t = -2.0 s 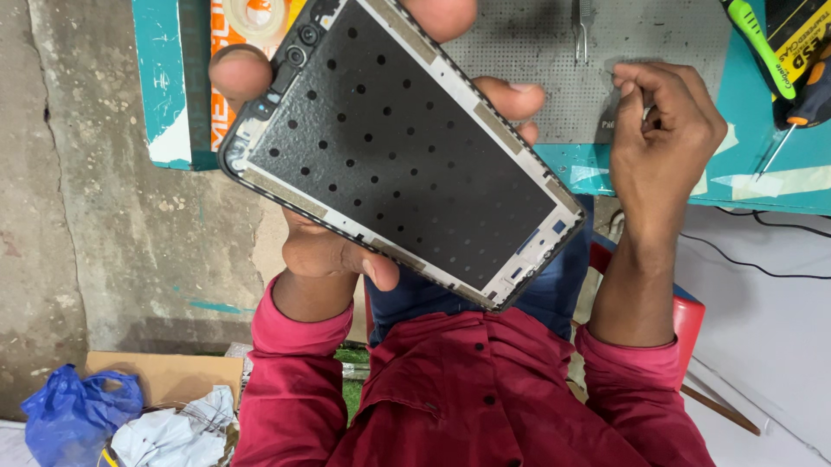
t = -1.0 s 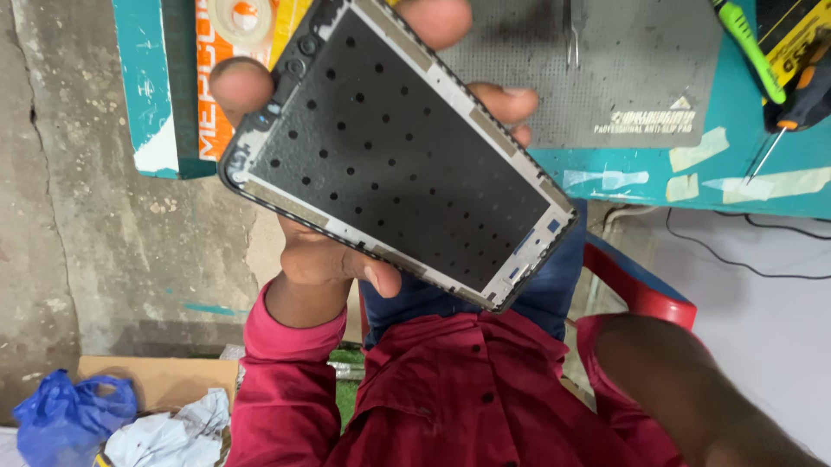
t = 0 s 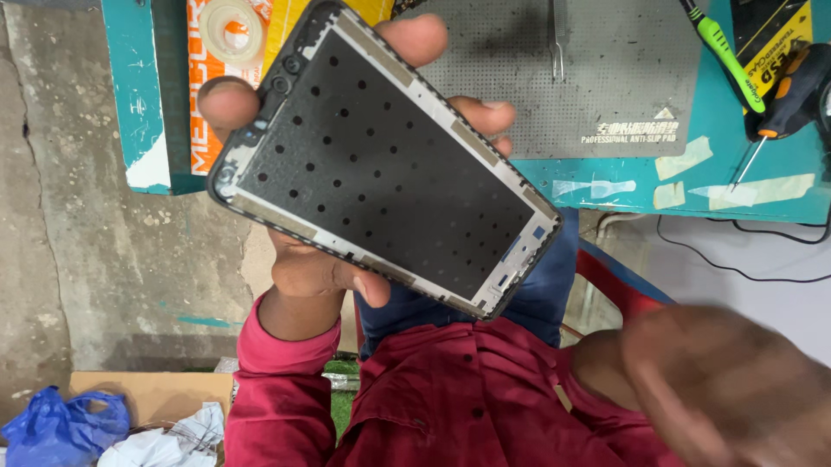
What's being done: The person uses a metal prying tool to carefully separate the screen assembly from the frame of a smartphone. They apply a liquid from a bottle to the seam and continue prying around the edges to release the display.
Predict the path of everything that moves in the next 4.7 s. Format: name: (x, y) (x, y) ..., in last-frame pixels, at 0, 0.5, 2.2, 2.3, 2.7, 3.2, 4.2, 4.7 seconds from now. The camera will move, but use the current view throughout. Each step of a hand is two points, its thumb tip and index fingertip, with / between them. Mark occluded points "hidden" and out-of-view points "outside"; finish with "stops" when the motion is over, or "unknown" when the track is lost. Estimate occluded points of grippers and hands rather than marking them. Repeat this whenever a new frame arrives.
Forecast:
black smartphone frame: (383, 165) (447, 147) (491, 69) (490, 72) (477, 74) (482, 48) (443, 64) (490, 51)
metal tweezers: (556, 31) (556, 31) hidden hidden (685, 185) (644, 178) (630, 172) (645, 165)
left hand: (211, 80)/(434, 41) (422, 251)/(375, 25) (492, 179)/outside (490, 175)/outside (479, 177)/outside (509, 171)/(497, 32) (456, 75)/(466, 70) (515, 166)/(512, 55)
right hand: (636, 351)/(702, 333) (510, 264)/(525, 274) unknown

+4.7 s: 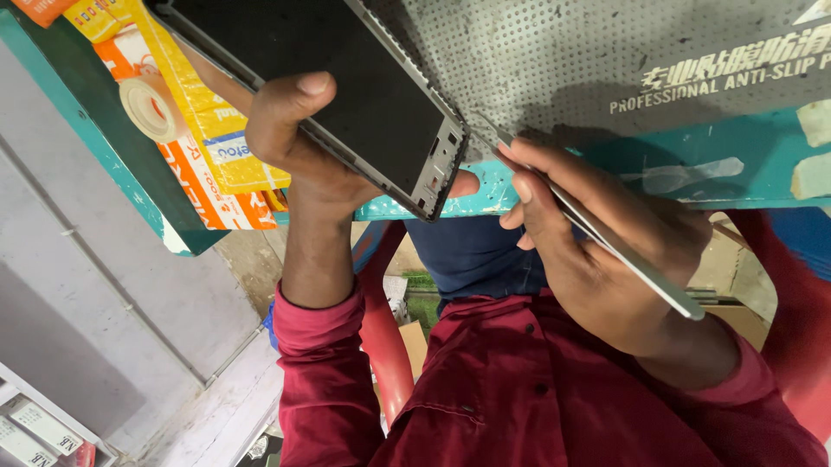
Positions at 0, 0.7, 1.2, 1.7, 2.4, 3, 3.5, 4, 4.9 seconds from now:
black smartphone frame: (322, 71) (315, 86) (327, 79) (331, 76) (330, 77) (367, 83) (378, 70) stops
metal tweezers: (591, 223) (647, 116) (649, 128) (649, 134) (647, 139) (643, 146) (617, 144) (615, 128) (609, 193)
left hand: (475, 167)/(316, 100) (475, 172)/(319, 119) (465, 164)/(320, 109) (467, 161)/(315, 111) (465, 161)/(316, 108) (474, 164)/(308, 40) (461, 163)/(306, 12) (467, 166)/outside (466, 170)/(316, 1)
right hand: (516, 182)/(525, 139) (544, 125)/(528, 112) (545, 123)/(535, 103) (551, 127)/(540, 103) (547, 128)/(539, 114) (540, 132)/(532, 114) (527, 125)/(519, 107) (530, 127)/(521, 106) (522, 148)/(520, 126)

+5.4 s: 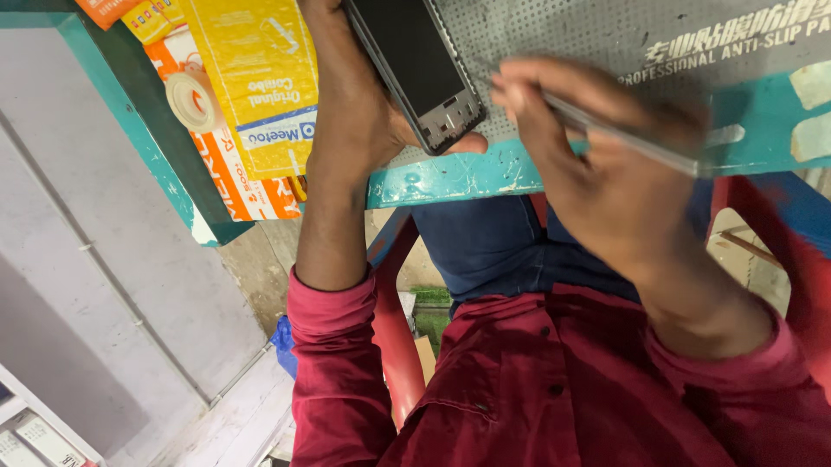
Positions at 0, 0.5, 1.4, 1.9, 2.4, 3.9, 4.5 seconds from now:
black smartphone frame: (406, 43) (403, 36) (404, 38) (404, 37) (404, 38) (387, 24) outside
metal tweezers: (591, 122) (579, 71) (584, 102) (599, 138) (596, 177) (575, 167) (568, 150)
right hand: (525, 98)/(522, 77) (517, 71)/(516, 48) (528, 97)/(523, 72) (531, 111)/(529, 83) (526, 138)/(533, 107) (503, 134)/(499, 103) (517, 121)/(503, 80)

